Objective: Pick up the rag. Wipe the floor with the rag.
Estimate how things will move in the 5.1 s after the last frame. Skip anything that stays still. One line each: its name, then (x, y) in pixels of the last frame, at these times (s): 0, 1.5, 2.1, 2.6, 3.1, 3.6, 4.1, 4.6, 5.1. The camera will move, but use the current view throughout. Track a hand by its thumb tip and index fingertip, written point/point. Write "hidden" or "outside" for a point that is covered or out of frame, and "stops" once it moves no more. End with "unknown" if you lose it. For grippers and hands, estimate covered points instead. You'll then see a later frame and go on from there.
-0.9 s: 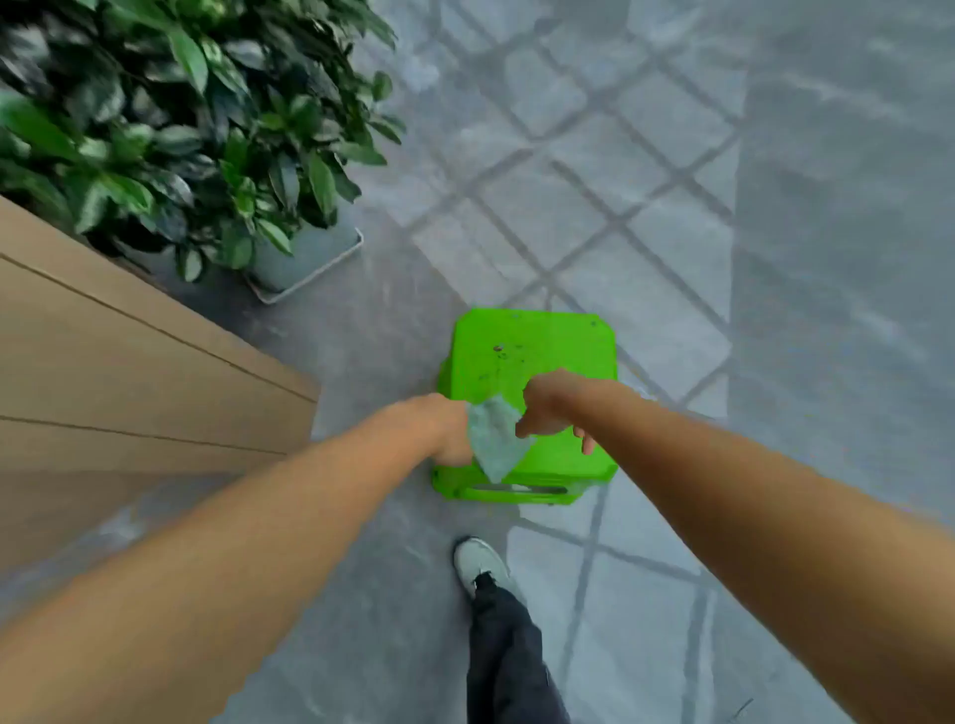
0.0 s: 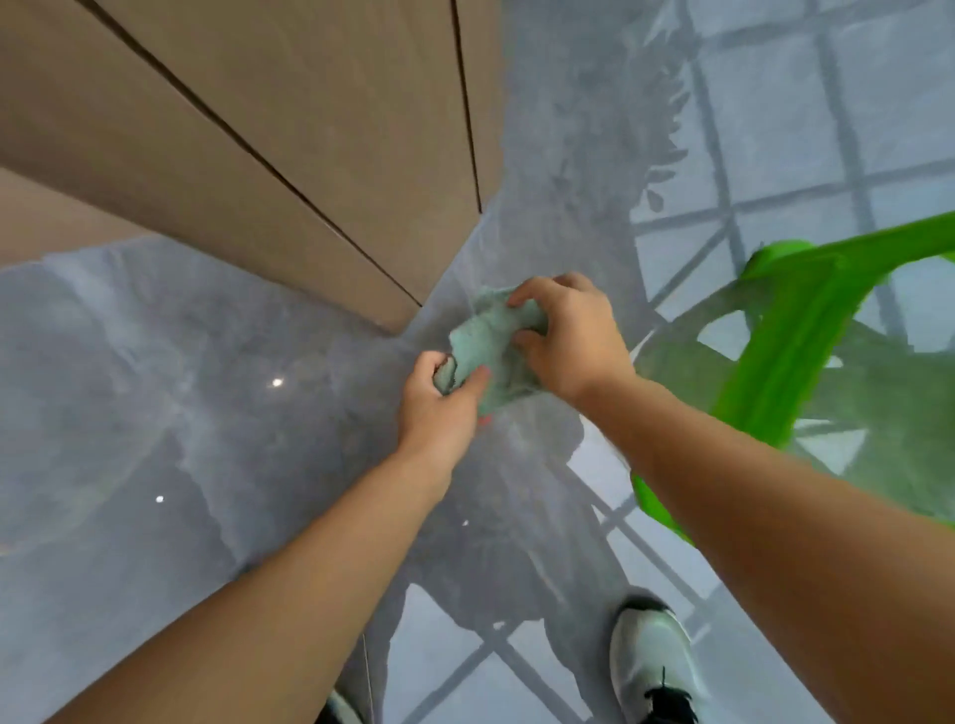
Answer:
light green rag: (489, 351) (448, 298) (310, 346) (204, 287) (169, 277) (105, 298) (328, 363) (475, 318) (448, 354)
left hand: (486, 366)/(475, 368) (359, 397)/(309, 379) (298, 414)/(242, 409) (300, 418)/(246, 414) (304, 418)/(257, 412) (305, 421)/(257, 416) (305, 416)/(250, 410) (302, 413)/(248, 410) (395, 383)/(413, 399)
right hand: (531, 327)/(514, 297) (451, 322)/(449, 289) (318, 358)/(295, 319) (212, 308)/(192, 271) (182, 304)/(167, 262) (122, 314)/(100, 275) (343, 395)/(325, 343) (502, 325)/(461, 314) (456, 346)/(443, 329)

